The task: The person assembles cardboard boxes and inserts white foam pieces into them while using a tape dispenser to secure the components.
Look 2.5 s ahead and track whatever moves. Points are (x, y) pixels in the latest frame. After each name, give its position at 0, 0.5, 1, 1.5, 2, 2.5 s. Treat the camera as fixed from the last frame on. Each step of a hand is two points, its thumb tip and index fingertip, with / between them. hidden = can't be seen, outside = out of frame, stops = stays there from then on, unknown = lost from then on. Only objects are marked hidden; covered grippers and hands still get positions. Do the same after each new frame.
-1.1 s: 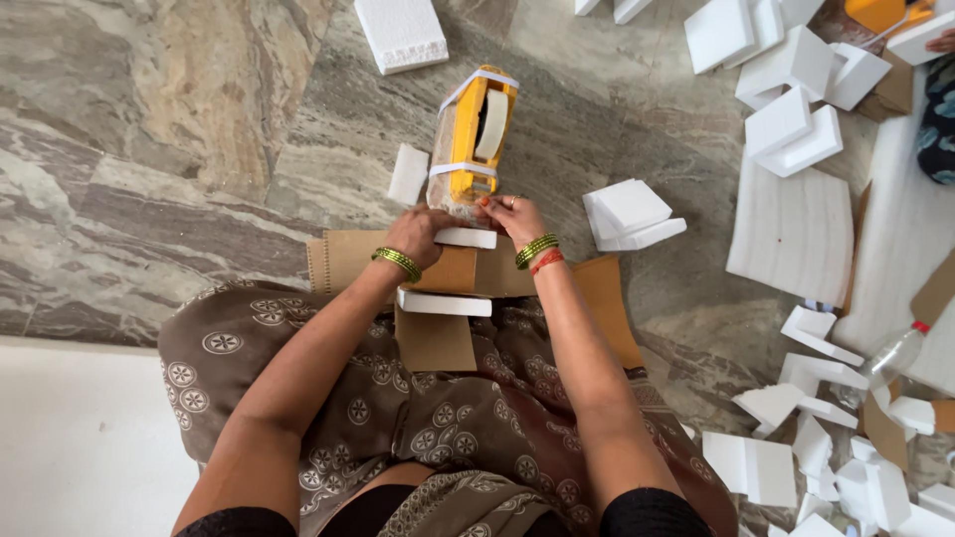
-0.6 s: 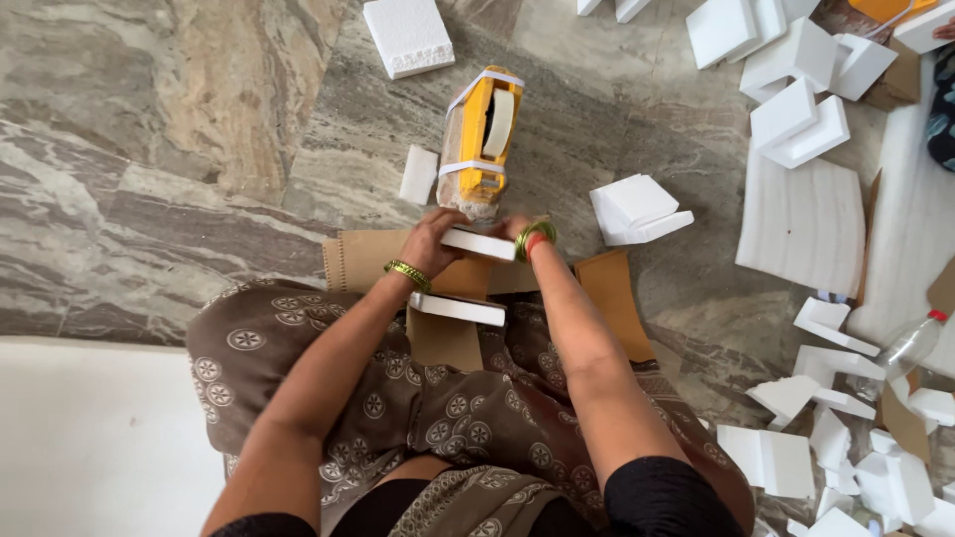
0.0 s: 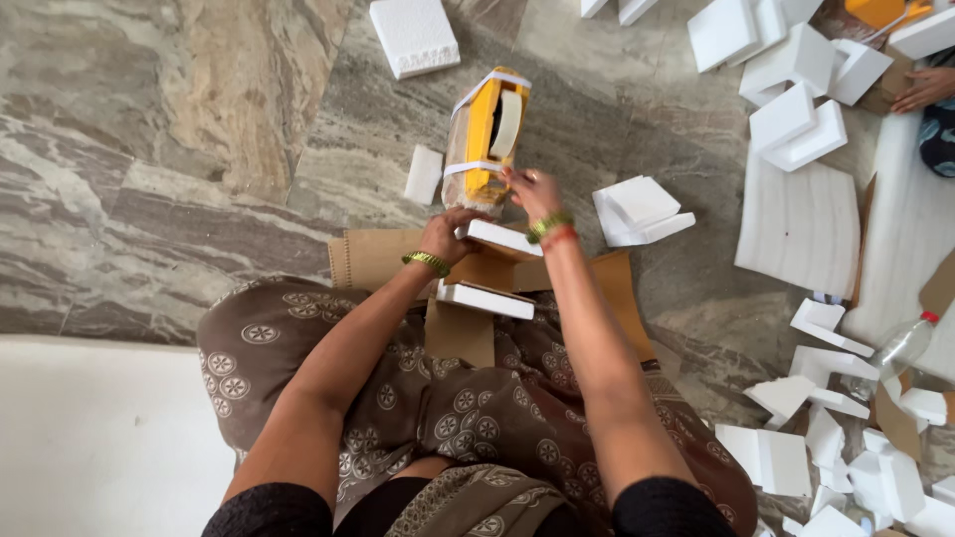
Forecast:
cardboard insert with white foam ends: (489, 270) (490, 269) (488, 271) (483, 267) (483, 273) (494, 246)
left hand: (481, 250)/(486, 218) (482, 248)/(488, 218) (479, 249)/(475, 223) (478, 242)/(463, 209) (468, 252)/(461, 226) (462, 234)/(424, 228)
right hand: (509, 174)/(506, 178) (485, 261)/(482, 251) (509, 212)/(504, 214) (477, 206)/(480, 207) (490, 250)/(498, 229) (510, 245)/(530, 236)

